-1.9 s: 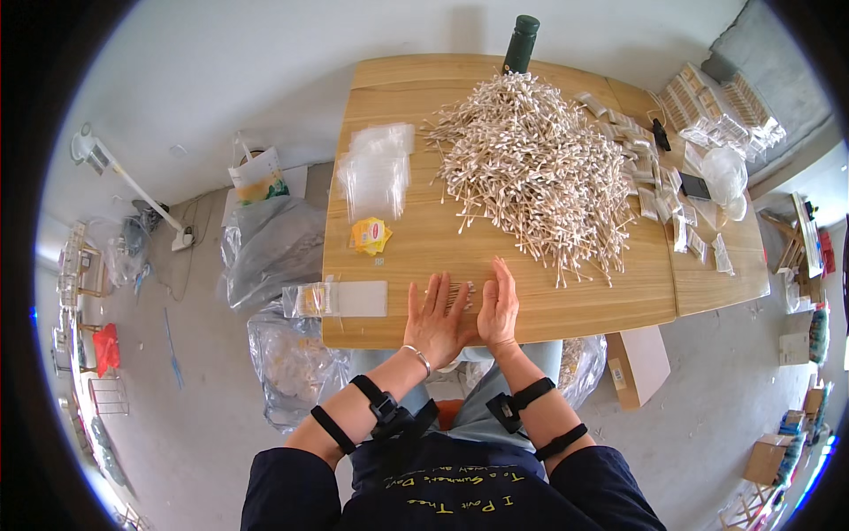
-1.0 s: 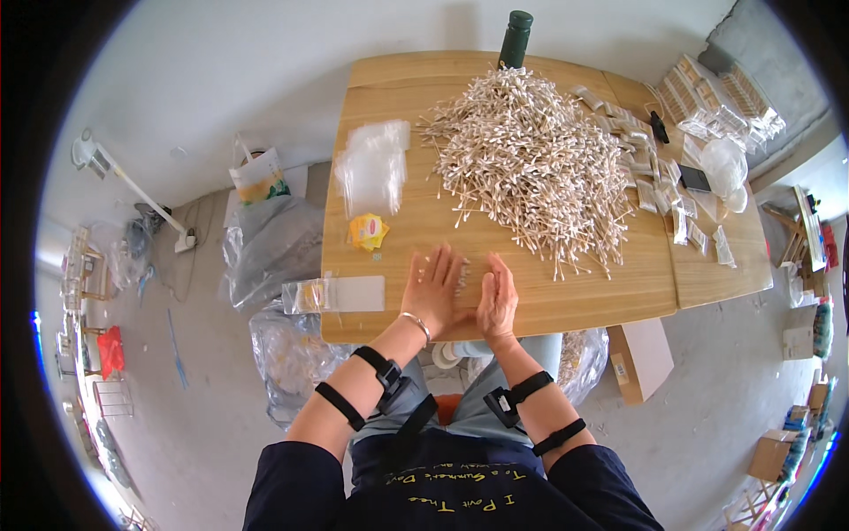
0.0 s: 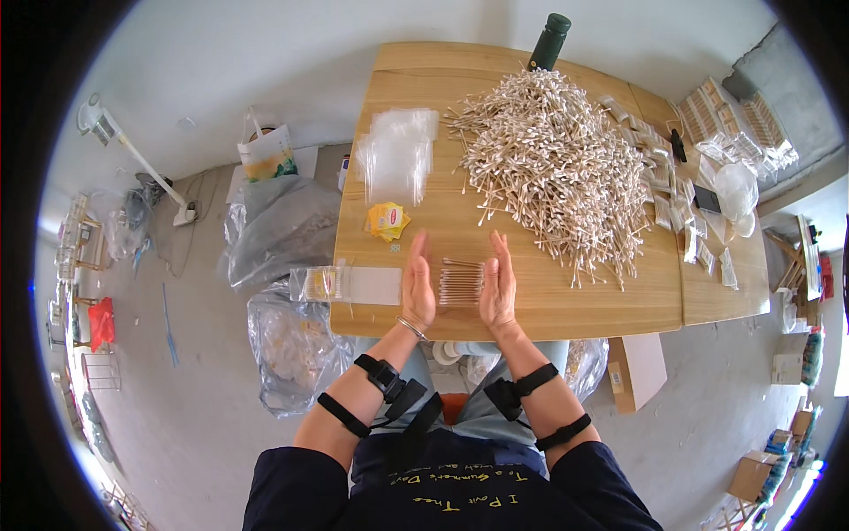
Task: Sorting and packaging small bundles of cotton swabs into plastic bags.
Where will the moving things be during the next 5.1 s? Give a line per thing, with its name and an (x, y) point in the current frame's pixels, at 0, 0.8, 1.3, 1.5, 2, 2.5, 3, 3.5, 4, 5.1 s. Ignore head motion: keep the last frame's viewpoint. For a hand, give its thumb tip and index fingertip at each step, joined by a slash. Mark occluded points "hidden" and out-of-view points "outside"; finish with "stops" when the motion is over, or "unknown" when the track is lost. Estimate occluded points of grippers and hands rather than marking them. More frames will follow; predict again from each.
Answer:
left hand: (421, 258)/(426, 232) (414, 256)/(424, 234) (459, 274)/(452, 249) (457, 305)/(463, 284) (459, 303)/(458, 276) (458, 304)/(451, 267) (442, 277)/(429, 248) (414, 268)/(421, 245) stops
right hand: (487, 258)/(494, 234) (448, 307)/(465, 259) (512, 286)/(510, 264) (504, 295)/(498, 283) (499, 286)/(489, 275) (494, 278)/(479, 263) (496, 266)/(497, 246) (523, 263)/(514, 242) (501, 264)/(490, 247) (441, 320)/(470, 270)

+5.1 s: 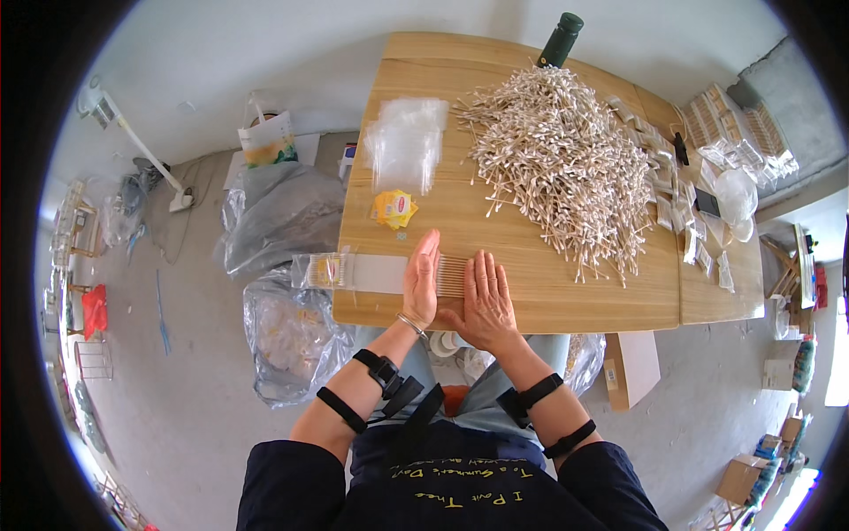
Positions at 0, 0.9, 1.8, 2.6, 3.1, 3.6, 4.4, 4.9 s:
left hand: (421, 253)/(430, 231) (455, 332)/(448, 290) (470, 327)/(448, 280) (473, 311)/(445, 269) (473, 304)/(446, 263) (471, 299)/(446, 265) (433, 274)/(429, 248) (422, 266)/(434, 246)

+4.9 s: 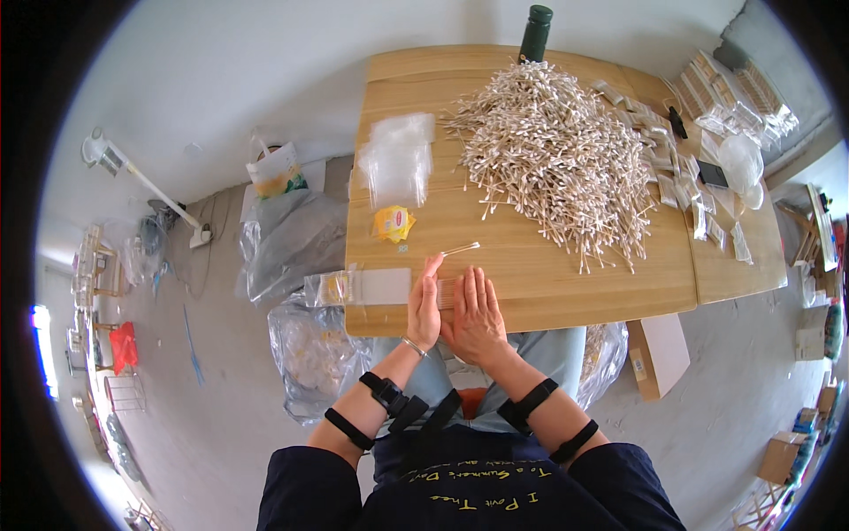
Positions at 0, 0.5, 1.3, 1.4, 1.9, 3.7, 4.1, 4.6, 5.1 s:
first bundle of cotton swabs: (455, 295) (415, 287) (383, 286) (382, 286) (374, 286) hidden hidden hidden hidden
single cotton swab: (460, 250) (460, 250) (460, 250) (460, 250) (460, 250) (456, 253) (488, 289) hidden hidden
left hand: (426, 275)/(439, 254) (386, 274)/(400, 258) (343, 274)/(343, 252) (330, 277)/(326, 256) (329, 272)/(346, 261) (349, 263)/(337, 248) (491, 212)/(484, 190) (476, 261)/(475, 259) (466, 191)/(455, 178)
right hand: (439, 321)/(463, 276) (403, 314)/(419, 276) (379, 309)/(398, 268) (377, 310)/(397, 268) (367, 315)/(387, 268) (457, 267)/(451, 251) (490, 291)/(488, 287) (489, 288)/(497, 259) (484, 289)/(492, 265)

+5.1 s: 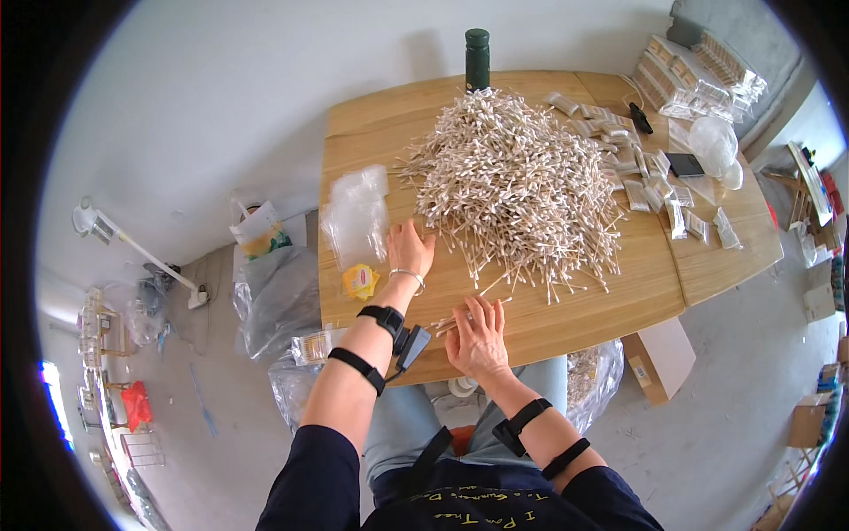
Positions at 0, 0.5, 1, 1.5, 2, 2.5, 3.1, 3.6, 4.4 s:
left hand: (426, 236)/(414, 225) (432, 274)/(430, 273) (449, 330)/(446, 308) (449, 328)/(451, 322) (451, 331)/(453, 322) (454, 324)/(441, 297) (457, 328)/(445, 299) (457, 330)/(452, 313) (455, 327)/(441, 301)
right hand: (453, 332)/(458, 308) (455, 333)/(460, 310) (496, 320)/(496, 292) (500, 286)/(500, 283) (460, 294)/(455, 286) (498, 278)/(499, 264) (456, 289)/(452, 282) (451, 285)/(449, 279) (448, 276)/(454, 271)

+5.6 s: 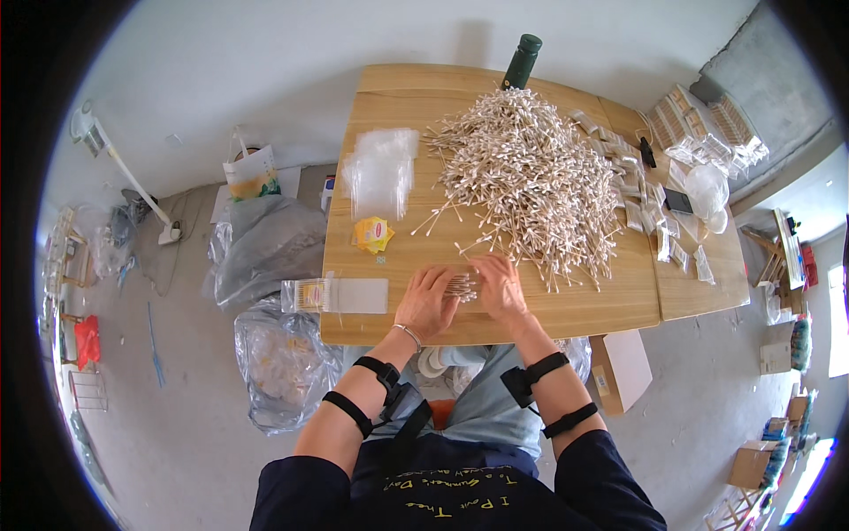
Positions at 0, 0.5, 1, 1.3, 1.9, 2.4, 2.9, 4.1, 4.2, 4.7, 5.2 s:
second bundle of cotton swabs: (458, 287) (454, 289) (444, 289) (440, 295) (441, 293) (442, 284) (439, 287) (437, 286) (437, 286) (431, 293) (426, 296)
left hand: (454, 298)/(451, 270) (443, 290)/(443, 269) (437, 296)/(435, 264) (432, 317)/(427, 298) (428, 318)/(427, 310) (467, 315)/(449, 268) (461, 326)/(442, 279) (410, 294)/(400, 270) (410, 294)/(400, 270) (409, 293)/(399, 270) (404, 290)/(396, 269)
right hand: (486, 278)/(475, 259) (493, 279)/(490, 260) (469, 297)/(473, 266) (455, 312)/(460, 278) (476, 300)/(479, 271) (485, 293)/(489, 272) (481, 295)/(484, 273) (458, 265)/(460, 261) (464, 261)/(463, 256) (444, 290)/(445, 266) (419, 317)/(433, 274)

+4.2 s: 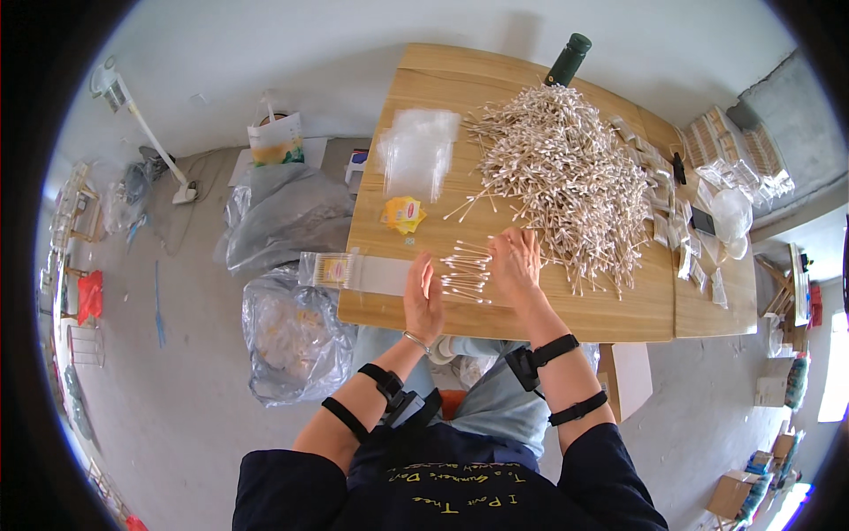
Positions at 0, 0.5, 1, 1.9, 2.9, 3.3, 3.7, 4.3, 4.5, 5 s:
second bundle of cotton swabs: (466, 273) (457, 282) (451, 284) (458, 283) (475, 291) (475, 291) (475, 291) (475, 291) (475, 291) (472, 285)
cotton swab with snagged tip: hidden hidden hidden hidden (516, 275) (537, 308) (570, 339) (601, 340) (608, 333) (494, 251)
left hand: (435, 279)/(427, 254) (434, 278)/(426, 254) (429, 275)/(423, 252) (431, 269)/(431, 247) (493, 294)/(483, 273) (521, 300)/(518, 294) (559, 318)/(560, 308) (567, 356)/(569, 346) (560, 354)/(576, 330) (459, 268)/(463, 251)
right hand: (492, 253)/(491, 248) (469, 280)/(473, 256) (440, 304)/(460, 262) (472, 276)/(472, 270) (514, 279)/(516, 274) (534, 314)/(538, 309) (560, 331)/(568, 328) (600, 348)/(595, 346) (605, 340)/(599, 337) (493, 254)/(496, 257)

